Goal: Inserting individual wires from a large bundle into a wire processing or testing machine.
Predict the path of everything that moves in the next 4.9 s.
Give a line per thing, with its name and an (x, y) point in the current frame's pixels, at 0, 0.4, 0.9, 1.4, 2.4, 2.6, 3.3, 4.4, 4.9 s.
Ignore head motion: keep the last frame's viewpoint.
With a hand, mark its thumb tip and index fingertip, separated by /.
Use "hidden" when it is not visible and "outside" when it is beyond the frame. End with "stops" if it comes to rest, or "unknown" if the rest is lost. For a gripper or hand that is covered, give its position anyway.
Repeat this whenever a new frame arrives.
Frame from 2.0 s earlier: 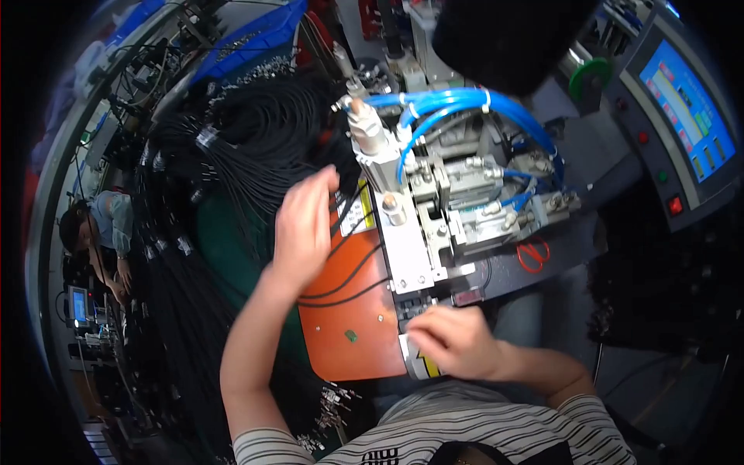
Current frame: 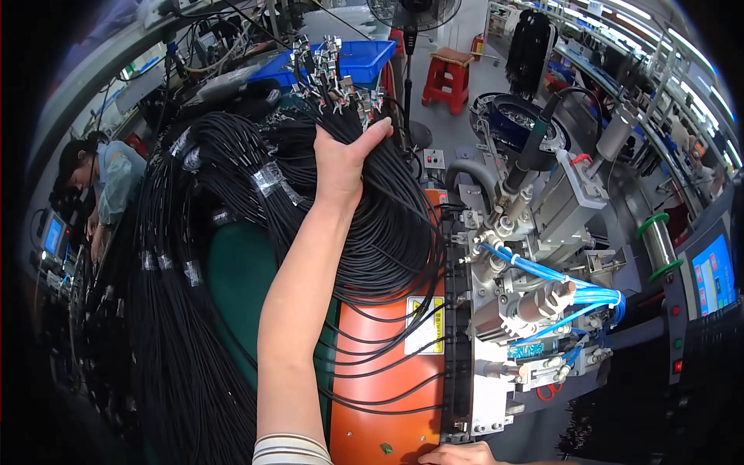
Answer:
coiled black cable bundle with metal connectors: (384, 221) (386, 223) (368, 191) (383, 197) (363, 198) stops
black cable bundle with colored wire ends: hidden hidden hidden hidden (136, 407) (136, 407) (110, 411) hidden (205, 399)
left hand: (389, 124)/(366, 103) (391, 126)/(360, 102) (345, 85)/(312, 69) (402, 143)/(387, 139) (141, 434)/(123, 423) (148, 432)/(124, 413) (115, 417)/(107, 423) unknown
right hand: outside/(426, 462) outside/(426, 460) outside/(428, 462) (427, 464)/(429, 457) (462, 403)/(461, 406) (461, 401)/(462, 405) (449, 409)/(449, 410) unknown

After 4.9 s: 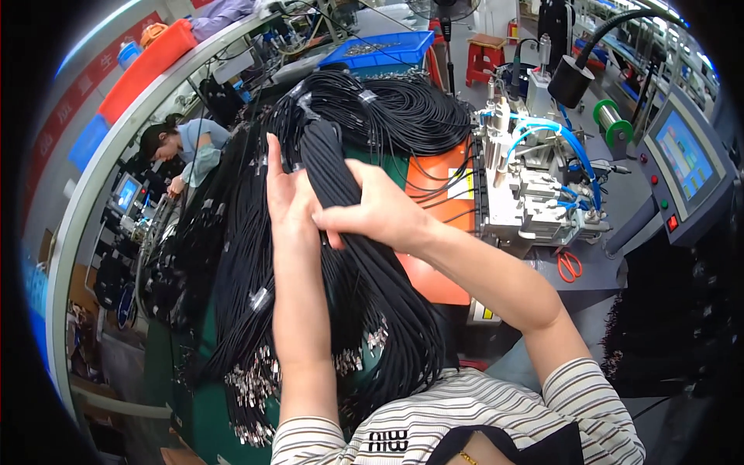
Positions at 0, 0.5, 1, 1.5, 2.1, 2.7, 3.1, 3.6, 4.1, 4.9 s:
black cable bundle with colored wire ends: (329, 169) (312, 142) (380, 162) (388, 185) (403, 169) (410, 183) (420, 184) (421, 191) (425, 193) (428, 188)
left hand: (269, 132)/(316, 127) (277, 37)/(285, 48) (366, 76)/(349, 83) (355, 74)/(335, 78) (406, 263)/(410, 258) (461, 265)/(478, 248) (476, 270)/(479, 251) (479, 274)/(485, 255) (487, 275)/(495, 255) (489, 277)/(490, 259)
right hand: (315, 219)/(318, 195) (378, 327)/(366, 304) (383, 204)/(400, 213) (418, 263)/(419, 253) (451, 227)/(446, 232) (513, 280)/(484, 280) (505, 259)/(502, 245) (506, 252)/(493, 254) (498, 265)/(498, 252) (508, 262)/(499, 256)

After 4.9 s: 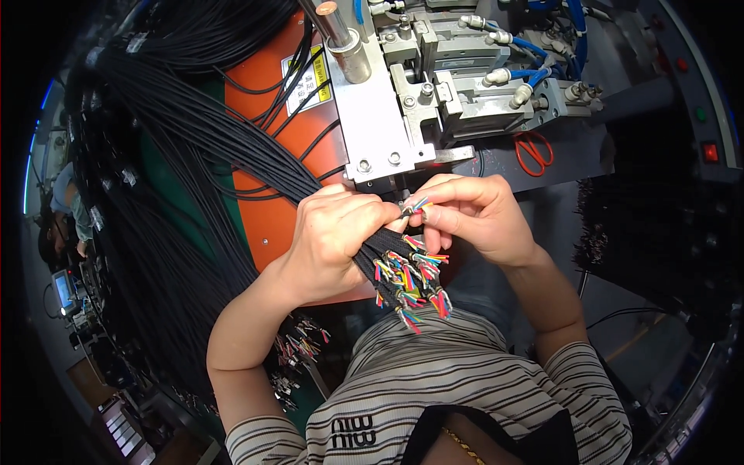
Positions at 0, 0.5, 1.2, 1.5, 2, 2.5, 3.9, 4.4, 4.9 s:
black cable bundle with colored wire ends: (232, 139) (234, 151) (236, 152) (237, 152) (236, 150) (221, 159) (231, 154) (235, 146) (233, 145)
left hand: (400, 243)/(392, 215) (390, 258)/(397, 231) (383, 250)/(400, 203) (389, 246)/(407, 208) (386, 243)/(407, 204) (353, 230)/(364, 200) (393, 244)/(393, 224) (404, 250)/(394, 226) (377, 247)/(386, 237)
right hand: (428, 212)/(408, 205) (426, 217)/(428, 212) (429, 208)/(432, 202) (427, 209)/(428, 201) (431, 197)/(430, 191) (420, 244)/(405, 218) (418, 229)/(408, 198) (427, 215)/(410, 207) (422, 220)/(407, 214)

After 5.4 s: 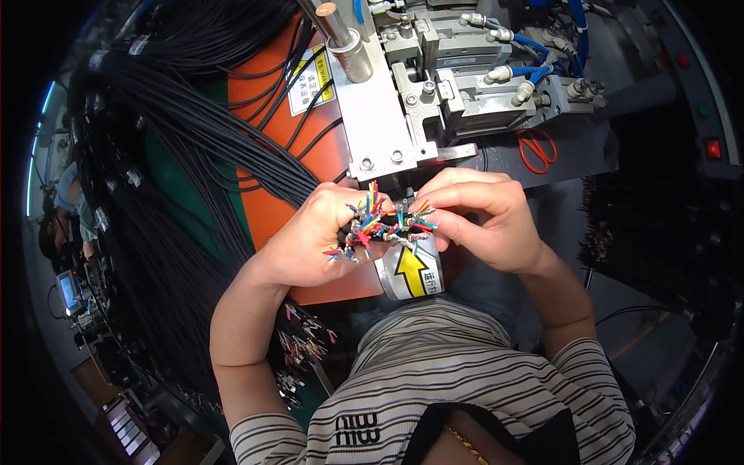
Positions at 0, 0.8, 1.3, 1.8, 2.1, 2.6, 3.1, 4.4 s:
black cable bundle with colored wire ends: (235, 145) (237, 157) (239, 159) (231, 150) (228, 157) stops
left hand: (388, 244)/(388, 236) (394, 252)/(412, 198) (400, 234)/(411, 202) (355, 235)/(368, 203) (362, 226)/(367, 192) (389, 236)/(389, 220) (381, 250)/(386, 245) (391, 246)/(398, 235)
right hand: (432, 218)/(415, 213) (433, 206)/(438, 200) (436, 203)/(438, 195) (433, 191)/(435, 190) (433, 244)/(412, 220) (441, 199)/(412, 203) (423, 260)/(401, 245) (427, 227)/(414, 216)

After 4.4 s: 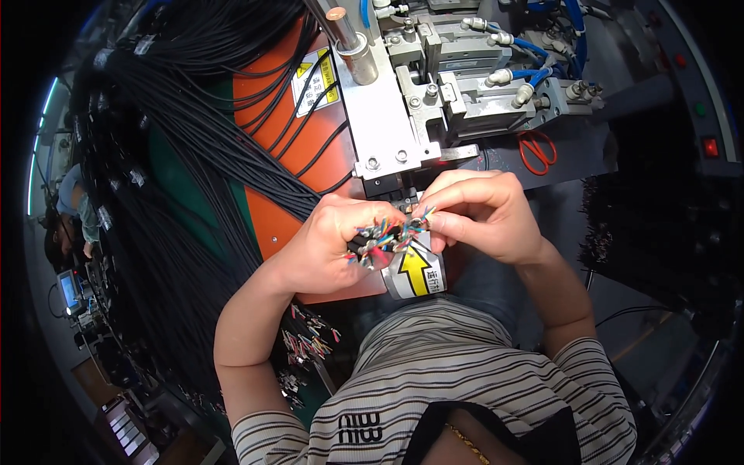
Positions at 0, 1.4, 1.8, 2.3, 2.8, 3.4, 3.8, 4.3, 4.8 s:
left hand: (395, 245)/(401, 233) (399, 236)/(414, 201) (363, 238)/(378, 206) (402, 234)/(406, 207) (411, 233)/(412, 215) (403, 246)/(398, 217) (396, 234)/(399, 228) (400, 258)/(408, 199) (400, 237)/(413, 203)
right hand: (430, 225)/(417, 214) (430, 200)/(436, 192) (432, 198)/(434, 193) (429, 214)/(418, 198) (421, 211)/(417, 205) (432, 208)/(409, 196) (428, 208)/(412, 197) (432, 205)/(440, 203) (433, 202)/(442, 204)

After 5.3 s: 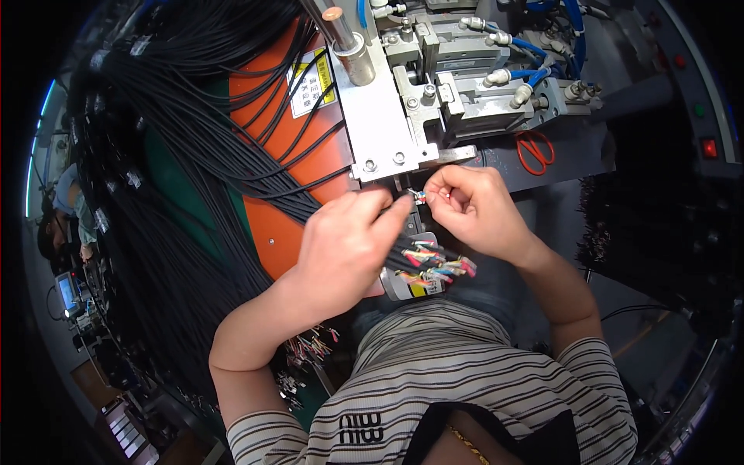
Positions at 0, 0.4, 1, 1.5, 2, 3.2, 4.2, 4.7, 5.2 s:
left hand: (385, 239)/(401, 202) (371, 219)/(371, 197) (397, 228)/(398, 203) (407, 240)/(403, 213) (406, 234)/(400, 218) (389, 243)/(406, 203) (385, 244)/(408, 200) (364, 222)/(369, 191) (396, 247)/(403, 204)
right hand: (430, 198)/(433, 196) (426, 245)/(409, 225) (431, 207)/(418, 187) (434, 200)/(424, 203) (421, 231)/(406, 200) (434, 203)/(440, 202) (432, 194)/(432, 188) (426, 237)/(408, 220) (429, 216)/(415, 200)

